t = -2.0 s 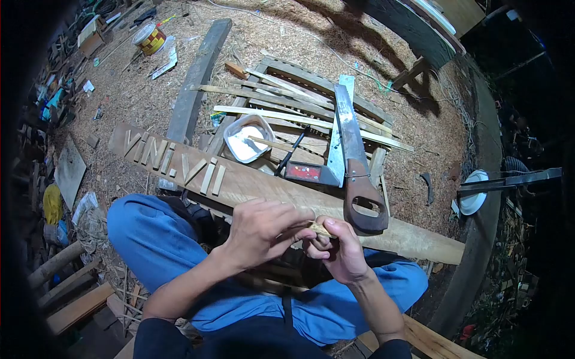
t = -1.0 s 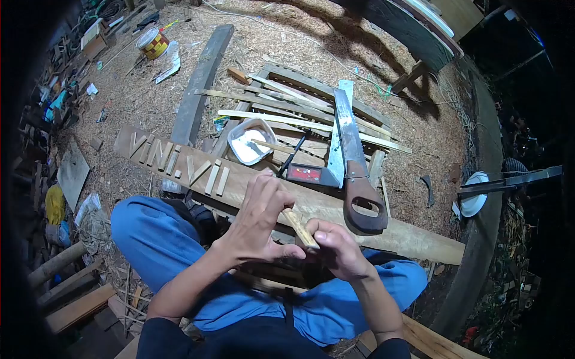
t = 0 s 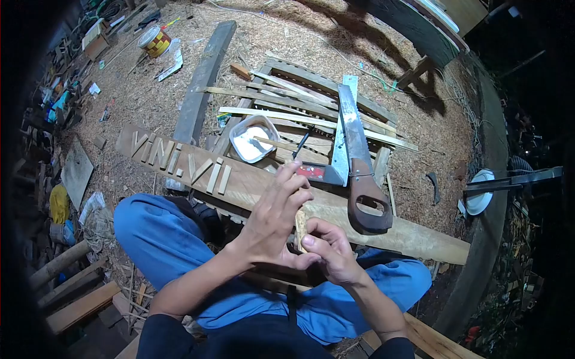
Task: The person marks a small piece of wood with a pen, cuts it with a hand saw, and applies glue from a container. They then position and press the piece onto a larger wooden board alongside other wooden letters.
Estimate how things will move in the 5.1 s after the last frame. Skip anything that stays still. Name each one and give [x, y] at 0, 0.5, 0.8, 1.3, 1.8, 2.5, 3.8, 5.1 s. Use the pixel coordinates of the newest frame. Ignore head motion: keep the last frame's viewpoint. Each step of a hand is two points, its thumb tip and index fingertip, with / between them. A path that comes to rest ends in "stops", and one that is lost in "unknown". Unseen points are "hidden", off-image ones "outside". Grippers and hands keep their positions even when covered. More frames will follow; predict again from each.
small wooden strip: [300, 230] [281, 231] [246, 198] [246, 169] [271, 201] [278, 170] [308, 225] [299, 210]
black pen: [297, 150] [297, 150] [297, 150] [292, 155] [314, 157] [330, 181] [364, 215] [374, 227]
left hand: [319, 251]/[309, 190] [295, 258]/[287, 209] [244, 212]/[261, 185] [263, 174]/[268, 164] [269, 192]/[279, 173] [270, 175]/[274, 157] [311, 228]/[316, 217] [303, 217]/[312, 188]
right hand: [303, 236]/[297, 241] [304, 225]/[298, 230] [304, 162]/[302, 154] [305, 148]/[299, 144] [329, 142]/[321, 138] [327, 160]/[320, 149] [332, 211]/[331, 201] [384, 225]/[361, 191]

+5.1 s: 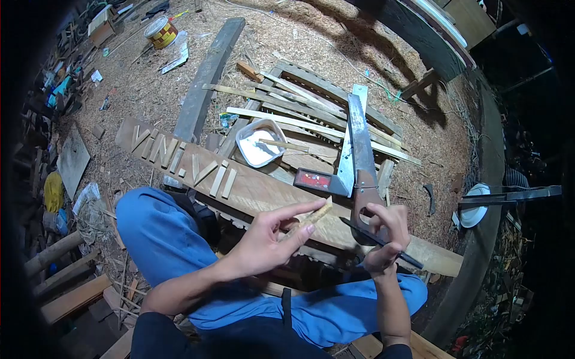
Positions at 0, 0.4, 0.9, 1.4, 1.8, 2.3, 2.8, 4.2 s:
black pen: [381, 242] [378, 237] [387, 245] [376, 247] [373, 248] stops
right hand: [392, 242]/[369, 206] [351, 228]/[359, 204] [344, 231]/[349, 220] [333, 229]/[339, 221] [327, 228]/[335, 220] stops

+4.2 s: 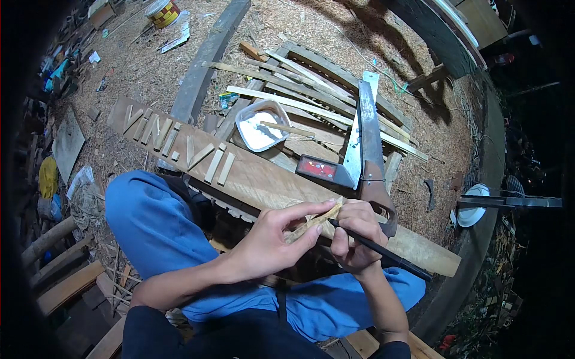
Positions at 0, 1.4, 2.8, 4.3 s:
small wooden strip: [314, 223] [307, 227] [314, 221] [313, 197]
black pen: [380, 250] [343, 231] [376, 246] [376, 268]
left hand: [317, 229]/[329, 200] [317, 233]/[305, 224] [304, 233]/[298, 213] [321, 222]/[320, 203]
right hand: [332, 223]/[341, 216] [335, 221]/[335, 207] [339, 230]/[337, 214] [338, 243]/[344, 232]

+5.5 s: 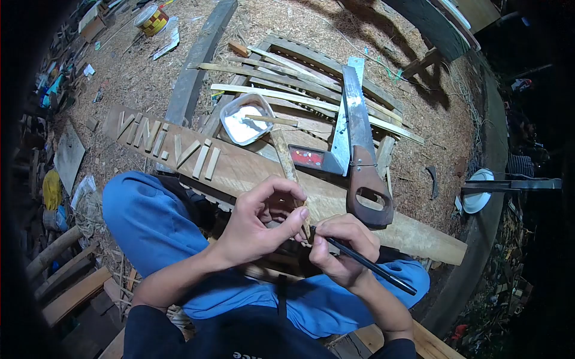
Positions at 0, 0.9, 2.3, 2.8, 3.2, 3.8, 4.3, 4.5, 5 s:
small wooden strip: [292, 182] [292, 183] [290, 182] [290, 181] [290, 181] [289, 181] [288, 181] [287, 181] [268, 169]
black pen: [365, 261] [365, 259] [363, 259] [361, 262] [360, 262] [356, 263] [355, 263] [359, 261] [375, 239]
left hand: [303, 215]/[302, 196] [305, 216]/[302, 198] [302, 215]/[301, 196] [301, 214]/[300, 195] [301, 213]/[300, 194] [301, 212]/[299, 194] [300, 213]/[298, 194] [300, 213]/[298, 194] [281, 197]/[277, 177]
right hand: [317, 235]/[321, 227] [318, 233]/[322, 225] [316, 234]/[320, 226] [313, 236]/[317, 228] [314, 234]/[318, 225] [311, 238]/[313, 229] [310, 236]/[313, 228] [312, 235]/[315, 226] [325, 211]/[328, 203]

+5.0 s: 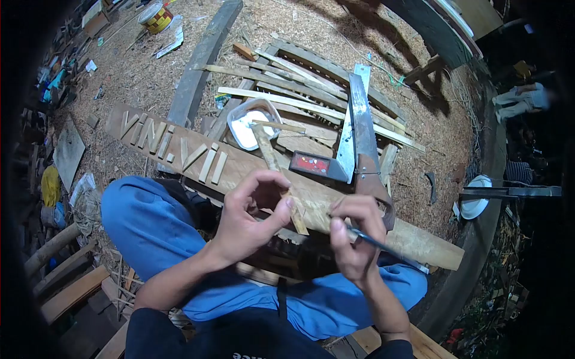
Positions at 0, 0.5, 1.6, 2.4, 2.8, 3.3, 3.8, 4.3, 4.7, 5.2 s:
small wooden strip: [278, 176] [261, 148] [263, 141] [313, 179] [332, 202] [330, 205] [372, 206] stops
black pen: [379, 245] [356, 154] hidden hidden hidden hidden hidden hidden hidden hidden
hand saw with brown handle: [367, 154] [367, 154] [367, 154] [367, 154] [362, 154] [364, 160] [389, 219] [376, 221] [369, 223] [369, 222]
left hand: [290, 204]/[287, 184] [275, 175]/[270, 156] [276, 165]/[273, 150] [313, 194]/[322, 176] [317, 202]/[324, 193] [315, 207]/[326, 196] [365, 214]/[379, 209] [368, 236]/[380, 215] [361, 233]/[376, 215] [359, 232]/[375, 216]
right hand: [333, 218]/[336, 210] [321, 166]/[329, 170] [309, 156]/[321, 125] [335, 216]/[335, 214] [352, 217]/[369, 199] [366, 218]/[394, 190] [387, 272]/[395, 257] [376, 271]/[383, 256] [356, 269]/[373, 256] [355, 270]/[371, 257]

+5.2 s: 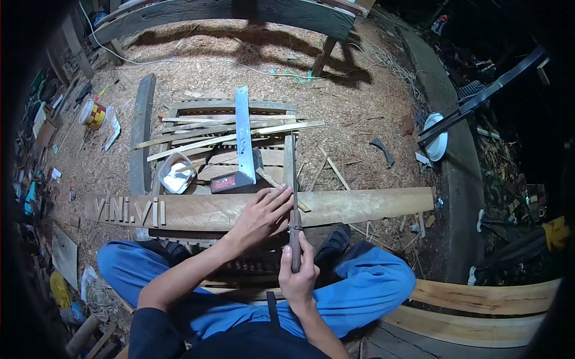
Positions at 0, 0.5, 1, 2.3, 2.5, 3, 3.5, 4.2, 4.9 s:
right hand: [285, 248]/[298, 232] [289, 246]/[301, 231] [289, 245]/[301, 230] [290, 249]/[302, 234] [291, 247]/[304, 232] [295, 247]/[305, 233] [297, 249]/[306, 237] [295, 251]/[304, 240] [291, 249]/[302, 236]

